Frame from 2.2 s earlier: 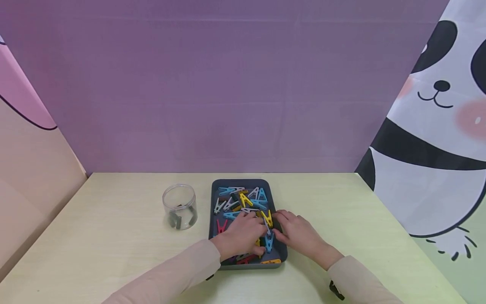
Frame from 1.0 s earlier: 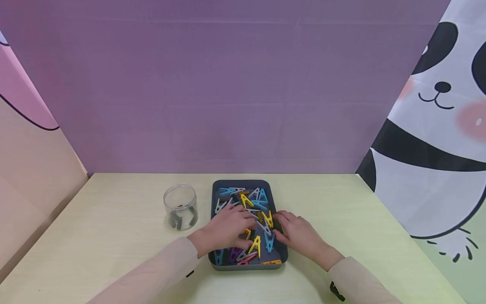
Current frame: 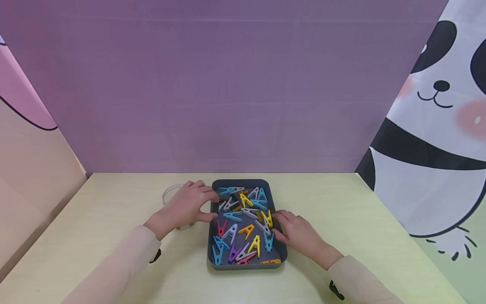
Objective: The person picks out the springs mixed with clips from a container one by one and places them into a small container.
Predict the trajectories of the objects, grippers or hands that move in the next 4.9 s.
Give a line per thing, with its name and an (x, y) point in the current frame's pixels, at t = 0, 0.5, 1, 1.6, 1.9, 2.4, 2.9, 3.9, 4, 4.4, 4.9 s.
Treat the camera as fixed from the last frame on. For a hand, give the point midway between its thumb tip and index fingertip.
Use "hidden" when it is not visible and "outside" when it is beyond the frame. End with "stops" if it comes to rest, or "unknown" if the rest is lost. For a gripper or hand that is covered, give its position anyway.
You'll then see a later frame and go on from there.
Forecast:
black spring: (215, 208) (196, 193) (183, 193) (184, 199) hidden hidden hidden hidden hidden hidden hidden
left hand: (228, 207) (207, 194) (196, 194) (195, 193) (195, 193) (199, 191) (217, 194) (248, 212) (250, 212) (259, 214) (265, 213)

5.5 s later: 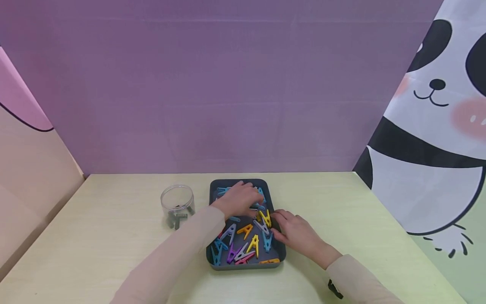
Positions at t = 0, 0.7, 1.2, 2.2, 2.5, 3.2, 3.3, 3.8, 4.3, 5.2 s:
left hand: (268, 209) (268, 213) (268, 215) (267, 217) stops

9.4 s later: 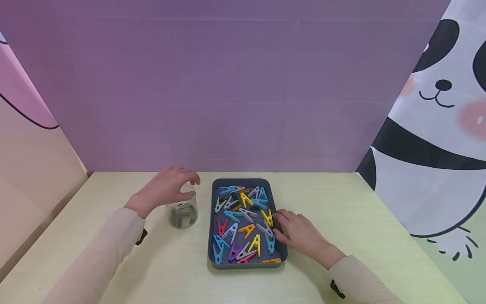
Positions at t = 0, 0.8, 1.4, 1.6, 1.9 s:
left hand: (208, 188) (237, 201) (246, 205) (246, 206) unknown

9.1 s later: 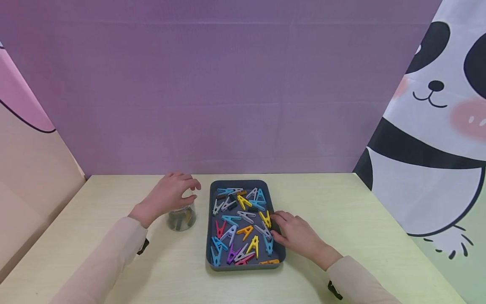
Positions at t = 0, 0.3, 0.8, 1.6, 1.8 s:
left hand: (209, 193) (220, 197) (235, 204) (244, 207) (245, 207)

